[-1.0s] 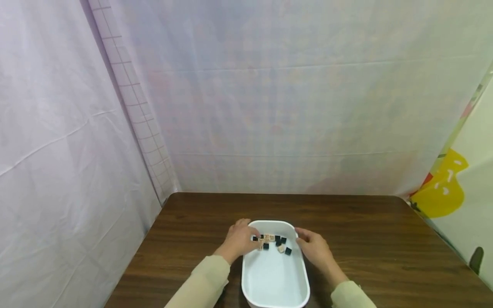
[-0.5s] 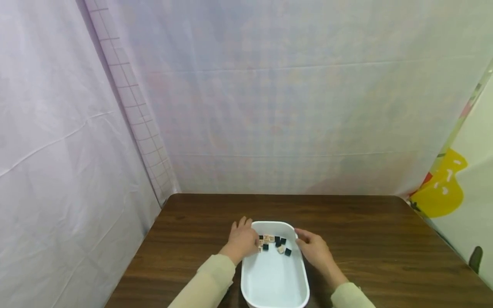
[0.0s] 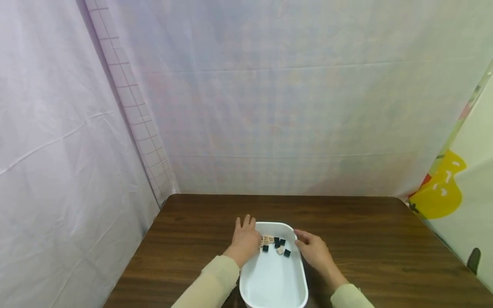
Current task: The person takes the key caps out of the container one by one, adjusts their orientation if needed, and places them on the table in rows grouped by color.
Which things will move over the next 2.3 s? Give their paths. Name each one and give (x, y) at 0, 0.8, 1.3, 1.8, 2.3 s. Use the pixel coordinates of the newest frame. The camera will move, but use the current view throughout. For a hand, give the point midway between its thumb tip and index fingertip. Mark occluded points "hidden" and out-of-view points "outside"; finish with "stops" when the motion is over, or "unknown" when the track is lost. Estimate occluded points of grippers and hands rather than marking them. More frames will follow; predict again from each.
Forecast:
beige key cap: hidden hidden hidden (259, 236) (248, 224)
left hand: (265, 244) (263, 242) (267, 243) (267, 233) (255, 222)

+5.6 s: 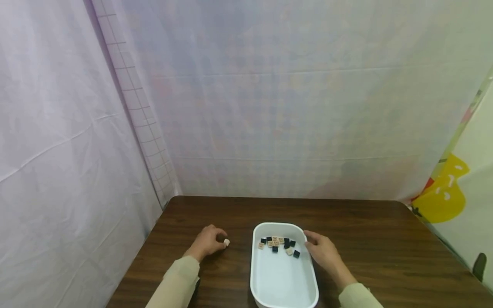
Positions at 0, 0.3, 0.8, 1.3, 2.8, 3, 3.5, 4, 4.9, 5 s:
beige key cap: (290, 251) (290, 251) (290, 251) (290, 251) (288, 256) (289, 256) (284, 247) (265, 230) (219, 236) (219, 238)
left hand: (234, 239) (234, 240) (253, 225) (285, 230) (295, 254) (296, 254) (291, 245) (272, 228) (229, 234) (229, 236)

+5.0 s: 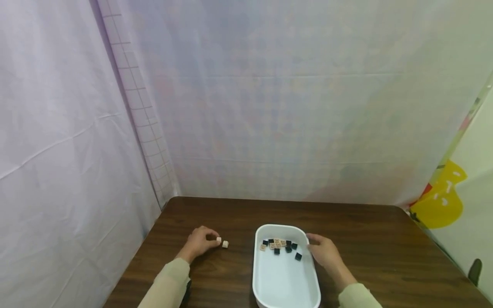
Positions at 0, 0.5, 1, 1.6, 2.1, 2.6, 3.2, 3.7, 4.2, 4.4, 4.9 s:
left hand: (228, 237) (228, 241) (229, 242) (234, 235) (255, 227) (276, 229) (284, 237) (286, 242) (283, 244) stops

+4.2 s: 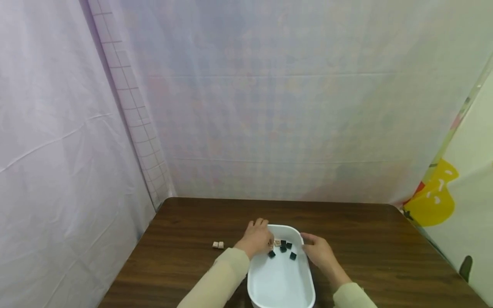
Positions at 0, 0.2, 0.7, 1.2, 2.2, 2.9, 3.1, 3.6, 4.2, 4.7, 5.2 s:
beige key cap: hidden hidden (273, 243) (270, 234) (233, 222) (208, 237) (210, 241) (209, 243) (211, 243) (210, 245) hidden
left hand: (278, 244) (278, 245) (280, 246) (278, 234) (243, 220) (217, 237) (217, 240) (217, 243) (218, 242) (226, 234) (248, 227)

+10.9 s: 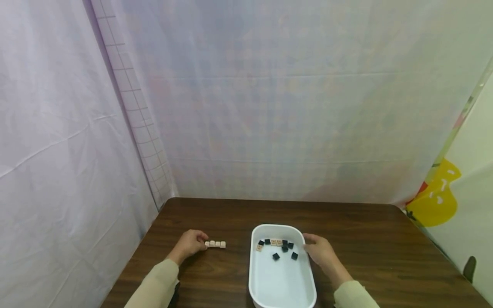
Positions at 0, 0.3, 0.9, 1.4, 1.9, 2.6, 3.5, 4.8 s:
beige key cap: (259, 248) (259, 248) (259, 248) (259, 248) (259, 248) hidden hidden (262, 232)
left hand: (215, 242) (215, 239) (232, 226) (256, 228) (270, 236) (267, 243) (264, 246) (272, 231)

